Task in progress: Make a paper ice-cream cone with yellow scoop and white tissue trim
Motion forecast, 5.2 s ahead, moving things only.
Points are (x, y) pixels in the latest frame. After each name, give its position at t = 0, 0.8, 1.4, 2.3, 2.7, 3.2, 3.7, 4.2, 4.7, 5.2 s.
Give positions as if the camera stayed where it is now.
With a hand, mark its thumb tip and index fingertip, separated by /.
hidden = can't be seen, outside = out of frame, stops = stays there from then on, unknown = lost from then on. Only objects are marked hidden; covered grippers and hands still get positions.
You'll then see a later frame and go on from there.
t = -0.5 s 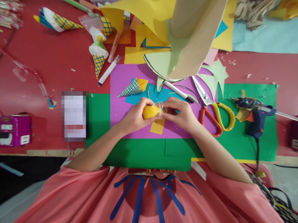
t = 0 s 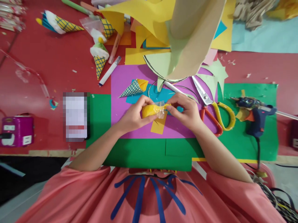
small zip bag of yellow clay: (153, 110) (153, 115) (149, 104) (154, 115) (156, 117) (134, 98) (149, 109) (153, 112) (151, 111) (150, 114)
small yellow clay ball: (167, 107) (170, 102) (173, 99) (166, 114) (166, 117) (172, 101) (166, 113) (168, 114) (170, 114) (171, 113)
left hand: (158, 116)/(151, 106) (155, 118)/(152, 110) (150, 109)/(154, 99) (155, 117)/(158, 107) (158, 118)/(161, 109) (139, 100)/(140, 90) (151, 111)/(153, 101) (152, 111)/(158, 105) (154, 113)/(154, 102) (157, 111)/(150, 112)
right hand: (164, 107)/(163, 108) (159, 114)/(158, 114) (172, 96)/(166, 99) (153, 118)/(157, 115) (156, 119)/(159, 119) (173, 102)/(169, 101) (160, 115)/(152, 111) (155, 122)/(150, 124) (156, 113)/(161, 113) (156, 112)/(160, 117)

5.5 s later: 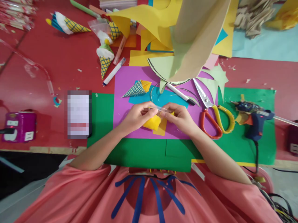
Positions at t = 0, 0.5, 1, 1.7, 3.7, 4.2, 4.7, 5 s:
small zip bag of yellow clay: (153, 120) (156, 121) (112, 92) (101, 90) stops
small yellow clay ball: (173, 113) (173, 115) (170, 102) (167, 111) hidden hidden (153, 118) (152, 116)
left hand: (159, 112)/(156, 114) (159, 115)/(158, 120) (109, 71)/(106, 77) (168, 119)/(170, 102) (141, 94)/(170, 94) (144, 98)/(171, 100) (137, 94)/(165, 96) (139, 92)/(165, 97)
right hand: (159, 113)/(160, 115) (158, 116)/(162, 118) (170, 105)/(163, 97) (167, 106)/(166, 112) (144, 145)/(135, 122) (147, 134)/(142, 112) (154, 129)/(147, 114) (153, 129)/(148, 113)

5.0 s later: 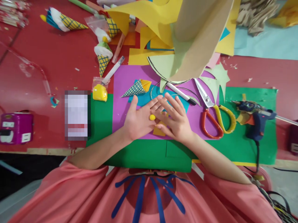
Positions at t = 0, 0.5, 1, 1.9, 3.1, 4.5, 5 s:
small yellow clay ball: (152, 117) (157, 114) (163, 111) (156, 109) (160, 108) (172, 103) (175, 102)
blue-checked paper cone with orange-yellow top: (138, 87) (138, 87) (138, 87) (138, 87) (138, 87) (155, 107) (156, 111)
left hand: (139, 92)/(165, 97) (138, 92)/(162, 95) (158, 101)/(164, 107) (158, 104)/(158, 111) (161, 109)/(161, 105) (158, 116)/(155, 102) (162, 120)/(153, 103)
right hand: (154, 130)/(148, 114) (148, 138)/(142, 125) (162, 113)/(162, 108) (175, 108)/(169, 111) (167, 111)/(165, 109) (175, 100)/(171, 102) (179, 100)/(174, 99)

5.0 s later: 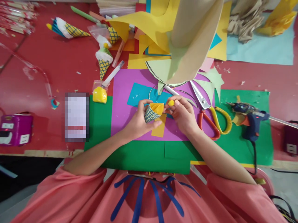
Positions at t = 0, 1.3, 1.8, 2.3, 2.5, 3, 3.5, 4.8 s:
small yellow clay ball: (171, 103) (167, 104) (166, 104) (165, 105) (165, 106) (166, 105) (165, 107) (171, 112)
blue-checked paper cone with orange-yellow top: (153, 112) (157, 118) (157, 119) (157, 118) (157, 119) (157, 118) (158, 119) (159, 122)
left hand: (160, 121)/(151, 104) (167, 124)/(162, 116) (167, 124)/(163, 116) (167, 123)/(161, 118) (167, 123)/(162, 118) (166, 124)/(162, 115) (167, 124)/(162, 117) (168, 129)/(165, 119)
right hand: (175, 101)/(170, 101) (169, 103)/(167, 100) (167, 104)/(166, 101) (166, 105)/(166, 102) (167, 106)/(165, 103) (168, 104)/(166, 102) (166, 106)/(165, 104) (165, 115)/(165, 111)

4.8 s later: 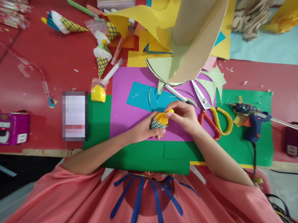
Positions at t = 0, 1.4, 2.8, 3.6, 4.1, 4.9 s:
small yellow clay ball: (171, 112) (167, 110) (168, 108) (168, 108) (168, 109) (163, 102)
blue-checked paper cone with orange-yellow top: (159, 122) (155, 120) (155, 114) (154, 115) (157, 118) (158, 119)
left hand: (168, 130)/(165, 119) (166, 130)/(158, 113) (155, 119)/(156, 104) (159, 121)/(158, 106) (164, 121)/(163, 117) (158, 115)/(164, 114)
right hand: (165, 115)/(165, 112) (172, 111)/(164, 102) (164, 114)/(163, 100) (167, 109)/(165, 104) (168, 108)/(167, 105) (173, 102)/(167, 98)

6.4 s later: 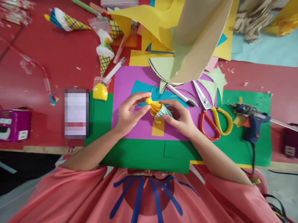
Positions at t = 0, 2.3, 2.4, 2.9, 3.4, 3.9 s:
small yellow clay ball: (149, 101) (151, 94) stops
blue-checked paper cone with orange-yellow top: (160, 110) (167, 98) (164, 97) stops
small zip bag of white clay: (101, 28) hidden (126, 50) (157, 114) (154, 108) (156, 117)
right hand: (160, 116)/(159, 103) (175, 105)/(170, 97) (173, 111)/(165, 109) (168, 107)/(163, 108) (161, 111)/(162, 115) (160, 117)/(162, 121)

